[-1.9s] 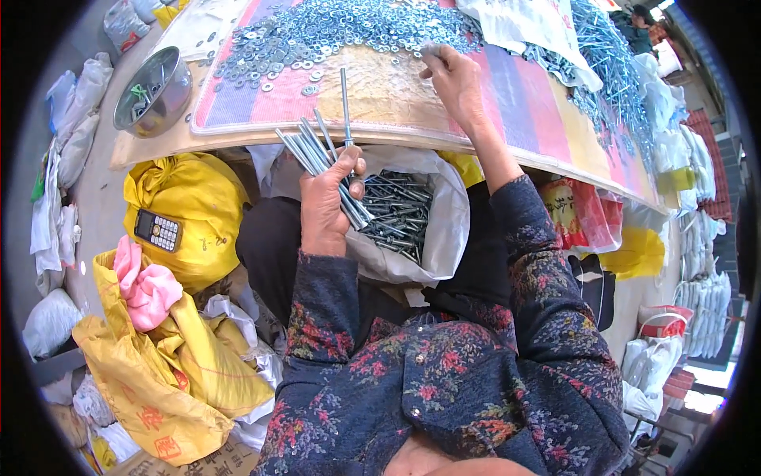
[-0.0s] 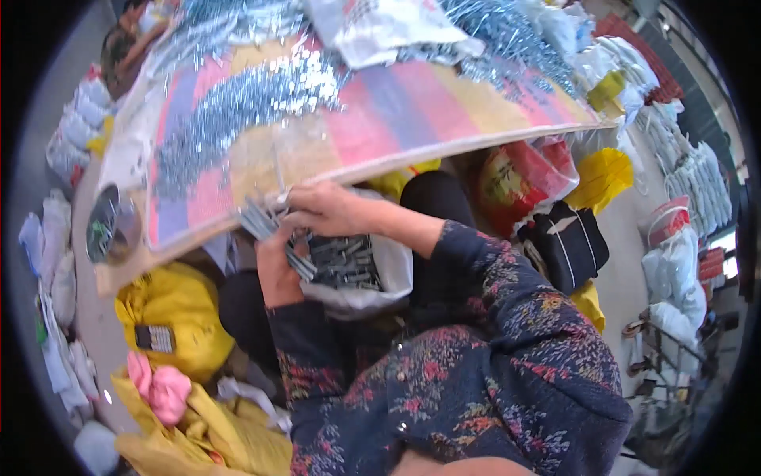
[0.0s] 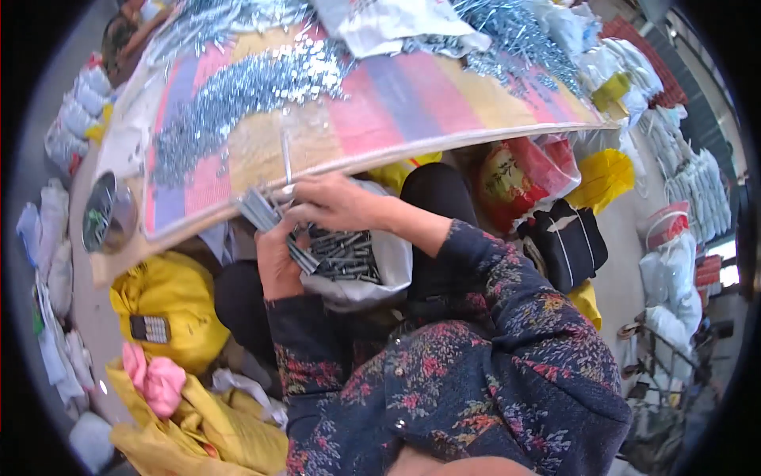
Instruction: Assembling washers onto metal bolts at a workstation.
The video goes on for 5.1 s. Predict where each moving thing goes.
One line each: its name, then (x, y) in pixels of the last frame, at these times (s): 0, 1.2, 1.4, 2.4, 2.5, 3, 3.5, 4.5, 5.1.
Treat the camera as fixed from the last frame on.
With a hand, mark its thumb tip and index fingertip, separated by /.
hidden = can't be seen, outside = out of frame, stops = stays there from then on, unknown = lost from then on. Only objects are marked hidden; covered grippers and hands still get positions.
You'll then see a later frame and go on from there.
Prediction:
bunch of long metal bolts: (279, 231) (291, 221) (289, 230) (278, 227) (285, 227) (288, 220) (258, 229) (265, 236) (257, 235)
left hand: (297, 208)/(295, 205) (314, 202)/(308, 199) (312, 207)/(303, 203) (296, 207)/(301, 207) (303, 206)/(307, 207) (310, 216)/(314, 209) (272, 201)/(270, 199) (276, 210)/(275, 206) (274, 212)/(272, 208)
right hand: (298, 212)/(289, 204) (378, 92)/(383, 88) (368, 95)/(375, 96) (300, 146)/(305, 152) (312, 142)/(315, 150) (316, 140)/(316, 140) (308, 128)/(312, 133) (270, 209)/(274, 203) (274, 228)/(259, 212)

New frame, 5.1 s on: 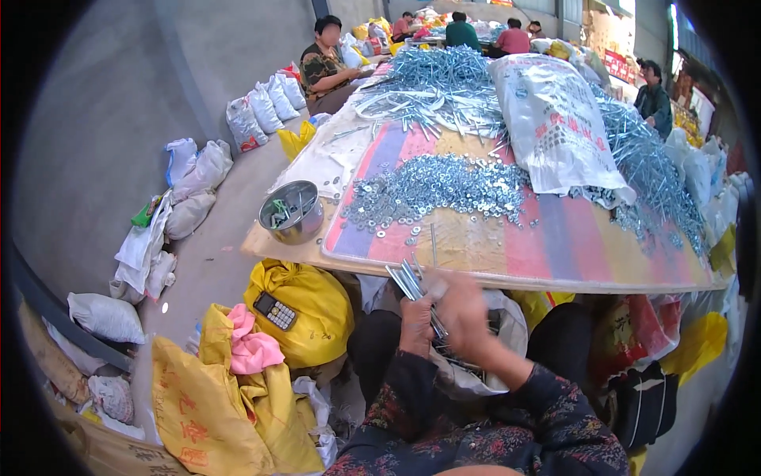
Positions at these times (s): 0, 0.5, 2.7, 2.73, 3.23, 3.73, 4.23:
bunch of long metal bolts: (417, 299) (417, 305) (450, 309) (449, 307) (448, 312) (483, 277) (451, 302)
left hand: (439, 289)/(438, 285) (437, 293)/(434, 287) (469, 302)/(471, 304) (471, 301)/(472, 302) (469, 304)/(470, 306) (499, 272)/(502, 273) (470, 295)/(470, 298)
right hand: (443, 299)/(438, 283) (489, 192)/(495, 176) (488, 246)/(485, 258) (488, 245)/(485, 256) (522, 263)/(516, 271) (566, 260)/(562, 263) (565, 198)/(575, 191)

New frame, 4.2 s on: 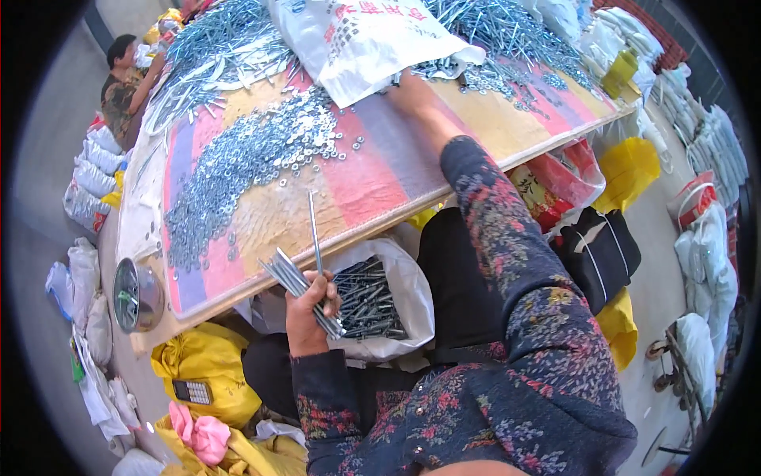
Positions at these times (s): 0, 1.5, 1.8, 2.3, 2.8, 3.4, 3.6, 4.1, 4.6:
bunch of long metal bolts: (306, 294) (301, 296) (307, 292) (306, 300) (307, 300) (302, 305) (299, 308) (285, 310) (298, 306)
short metal sleeve: hidden hidden hidden (325, 184) (327, 185) (302, 202) (317, 183) (287, 195) (311, 204)
left hand: (320, 276)/(325, 275) (313, 278)/(320, 269) (319, 283)/(323, 262) (317, 280)/(323, 278) (320, 280)/(324, 280) (310, 284)/(316, 288) (309, 288)/(315, 288) (291, 286)/(297, 284) (313, 290)/(317, 291)
right hand: (395, 87)/(405, 72) (407, 94)/(409, 92) (402, 126)/(405, 119) (329, 174)/(317, 176) (332, 178)/(315, 172) (303, 207)/(300, 199) (311, 179)/(310, 170) (294, 191)/(288, 190) (305, 188)/(312, 195)

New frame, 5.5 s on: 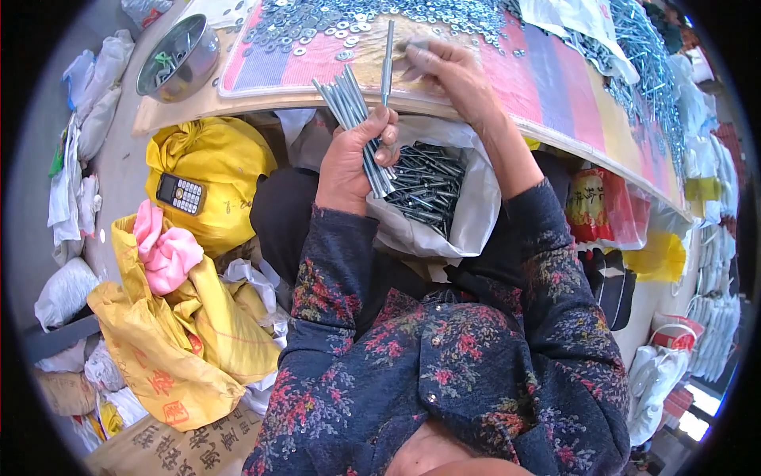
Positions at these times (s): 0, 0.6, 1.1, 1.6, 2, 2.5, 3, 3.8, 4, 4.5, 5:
bunch of long metal bolts: (359, 133) (369, 140) (372, 143) (343, 141) (343, 140) (378, 136) (408, 135) (393, 134) (391, 139) (385, 133) (376, 142)
short metal sleeve: (385, 79) (456, 32) (434, 54) (362, 97) (364, 101) (407, 105) (434, 108) (420, 103) (418, 108) (409, 109) (400, 110)
left hand: (380, 108)/(392, 117) (399, 124)/(397, 129) (401, 133)/(398, 136) (375, 114)/(373, 110) (372, 113)/(371, 112) (408, 120)/(408, 119) (431, 124)/(431, 120) (418, 117)/(421, 121) (418, 120)/(420, 125) (407, 121)/(408, 119) (402, 125)/(401, 123)
right hand: (408, 56)/(402, 56) (469, 28)/(461, 31) (434, 36)/(439, 46) (358, 110)/(364, 123) (374, 25)/(377, 23) (419, 47)/(411, 51) (451, 84)/(455, 76) (498, 49)/(506, 46) (498, 50)/(505, 52) (442, 21)/(441, 46) (416, 33)/(406, 47)

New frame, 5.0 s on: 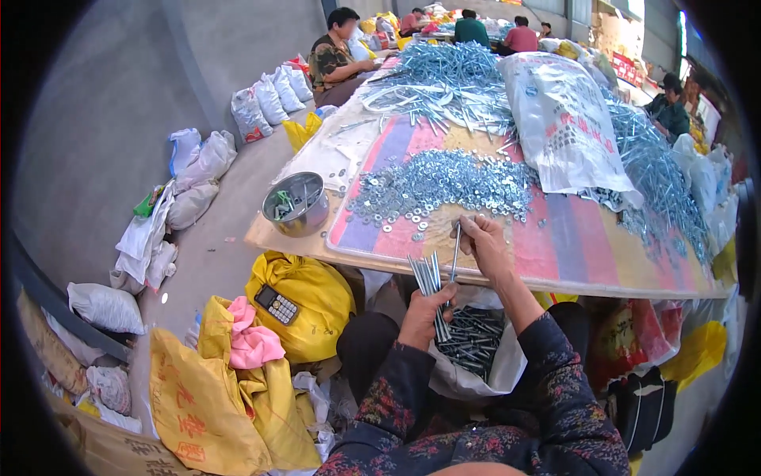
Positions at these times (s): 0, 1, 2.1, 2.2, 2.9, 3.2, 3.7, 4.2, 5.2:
bunch of long metal bolts: (434, 297) (455, 293) (406, 270) (409, 277) (420, 251) (447, 289) (469, 257) (456, 278) (470, 307)
short metal sleeve: (452, 275) (478, 274) (430, 258) (429, 260) hidden hidden hidden hidden hidden
left hand: (453, 286)/(453, 285) (476, 284)/(474, 282) (438, 278)/(436, 268) (434, 282)/(428, 272) (452, 294)/(457, 281) (449, 289)/(460, 285) (480, 272)/(478, 275) (476, 278)/(478, 283) (486, 302)/(484, 307)
right hand: (463, 218)/(457, 228) (540, 215)/(545, 212) (435, 292)/(431, 284) (419, 309)/(415, 301) (440, 281)/(449, 281) (477, 272)/(473, 263) (486, 255)/(487, 253) (498, 263)/(495, 257) (566, 197)/(568, 198)

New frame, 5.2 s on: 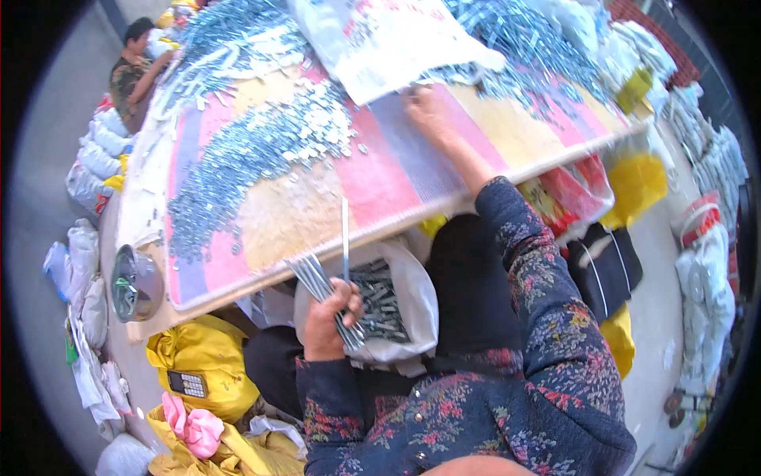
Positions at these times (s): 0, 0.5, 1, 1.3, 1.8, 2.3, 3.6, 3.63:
bunch of long metal bolts: (329, 302) (322, 306) (301, 307) (297, 311) (305, 304) (310, 308) (273, 320) (278, 316)
short metal sleeve: hidden (400, 108) (310, 195) (310, 191) (312, 183) (313, 219) (269, 287) (274, 282)
left hand: (343, 287)/(346, 290) (334, 288)/(346, 279) (307, 282)/(313, 281) (316, 278)/(321, 277) (316, 282)/(319, 281) (324, 287)/(329, 289) (275, 295)/(281, 281) (278, 293)/(284, 281)
right hand: (390, 101)/(396, 99) (396, 100)/(400, 104) (309, 206)/(306, 195) (297, 104)/(297, 90) (315, 176)/(305, 173) (311, 200)/(314, 201) (243, 216)/(247, 211) (245, 217)/(251, 216)

